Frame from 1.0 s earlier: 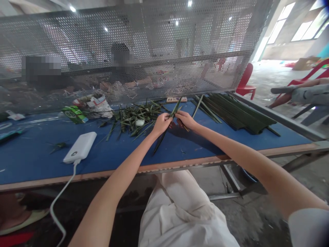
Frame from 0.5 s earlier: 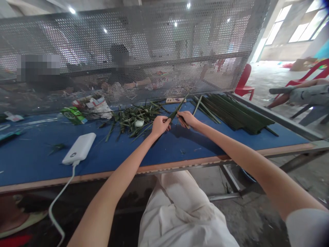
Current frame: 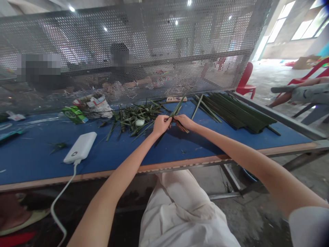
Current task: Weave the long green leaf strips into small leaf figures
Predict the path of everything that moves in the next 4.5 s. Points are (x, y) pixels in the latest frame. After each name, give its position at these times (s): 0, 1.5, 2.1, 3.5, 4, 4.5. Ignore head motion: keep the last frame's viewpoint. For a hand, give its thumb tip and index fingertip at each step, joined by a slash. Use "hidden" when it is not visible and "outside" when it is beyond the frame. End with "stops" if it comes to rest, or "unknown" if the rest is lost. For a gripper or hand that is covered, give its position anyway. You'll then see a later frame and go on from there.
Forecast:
small scissors: (182, 126) (185, 124) (184, 125) (184, 124) (186, 124) (188, 121)
left hand: (172, 118)/(170, 126) (173, 119)/(171, 127) (173, 117)/(172, 124) (173, 119)/(174, 120) (172, 117)/(172, 121) (169, 112)/(169, 113)
right hand: (174, 117)/(176, 123) (177, 116)/(181, 121) (175, 117)/(179, 123) (175, 114)/(177, 117) (175, 112)/(180, 117) (178, 113)/(183, 117)

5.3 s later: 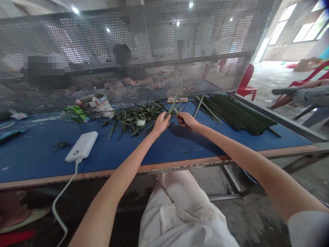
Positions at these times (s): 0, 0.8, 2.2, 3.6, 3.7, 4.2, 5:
partly woven green leaf strip: (169, 113) (173, 117) (177, 117) (172, 121) stops
small scissors: (182, 120) (183, 124) (192, 116) (187, 119) stops
left hand: (173, 113)/(171, 117) (174, 117)/(170, 123) (177, 121)/(176, 125) (177, 116)/(176, 123) (177, 116)/(175, 123) (172, 118)/(169, 125) (172, 120)/(170, 127)
right hand: (177, 113)/(180, 117) (176, 116)/(177, 120) (183, 105)/(189, 112) (177, 106)/(183, 114) (178, 105)/(183, 114) (180, 112)/(181, 116) (179, 115)/(181, 120)

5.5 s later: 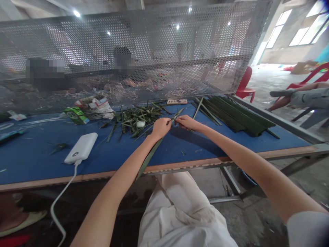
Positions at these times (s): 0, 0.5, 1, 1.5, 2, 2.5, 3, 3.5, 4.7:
small scissors: (184, 125) (188, 122) (188, 121) (184, 125) (188, 121) (187, 119) (188, 119) hidden (185, 124)
left hand: (171, 121)/(170, 128) (175, 120)/(174, 125) (172, 122)/(171, 129) (172, 121)/(170, 129) (174, 120)/(176, 123) (174, 121)/(170, 127) (172, 121)/(170, 128) (172, 121)/(169, 128) (174, 119)/(174, 122)
right hand: (175, 120)/(176, 125) (179, 114)/(177, 112) (181, 114)/(180, 120) (176, 120)/(176, 126) (179, 112)/(179, 114) (181, 112)/(185, 118) (182, 112)/(184, 119) unknown

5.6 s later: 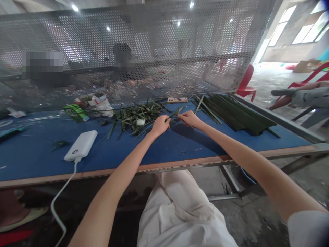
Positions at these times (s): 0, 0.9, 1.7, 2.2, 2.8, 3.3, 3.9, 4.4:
small scissors: (185, 122) (185, 122) (185, 123) (185, 123) (184, 127) (183, 132) (179, 133) (179, 133)
left hand: (170, 119)/(168, 126) (171, 118)/(171, 122) (169, 116)/(166, 121) (169, 117)/(167, 122) (169, 117)/(167, 122) (167, 114)/(169, 116) (178, 119)/(178, 123) (174, 119)/(175, 122)
right hand: (178, 115)/(178, 122) (176, 113)/(179, 117) (176, 114)/(177, 122) (175, 115)/(176, 123) (172, 117)/(174, 124) (176, 120)/(180, 128) (178, 107)/(179, 111) (177, 109)/(177, 112)

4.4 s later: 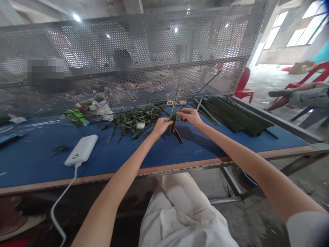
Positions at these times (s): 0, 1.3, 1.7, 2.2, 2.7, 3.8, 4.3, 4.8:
left hand: (174, 122)/(175, 125) (179, 129)/(184, 123) (179, 126)/(182, 125) (174, 122)/(178, 121) (175, 123)/(178, 121) (177, 121)/(177, 123) (178, 121)/(178, 124) (178, 117)/(179, 121)

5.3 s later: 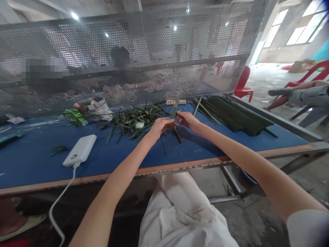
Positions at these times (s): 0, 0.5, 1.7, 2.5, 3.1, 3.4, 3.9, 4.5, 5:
right hand: (175, 111)/(177, 116) (173, 115)/(174, 118) (180, 107)/(178, 107) (171, 116)/(171, 116) (173, 118)/(169, 115) (172, 116)/(172, 116) (171, 119)/(172, 119) (174, 110)/(175, 117) (174, 112)/(172, 109)

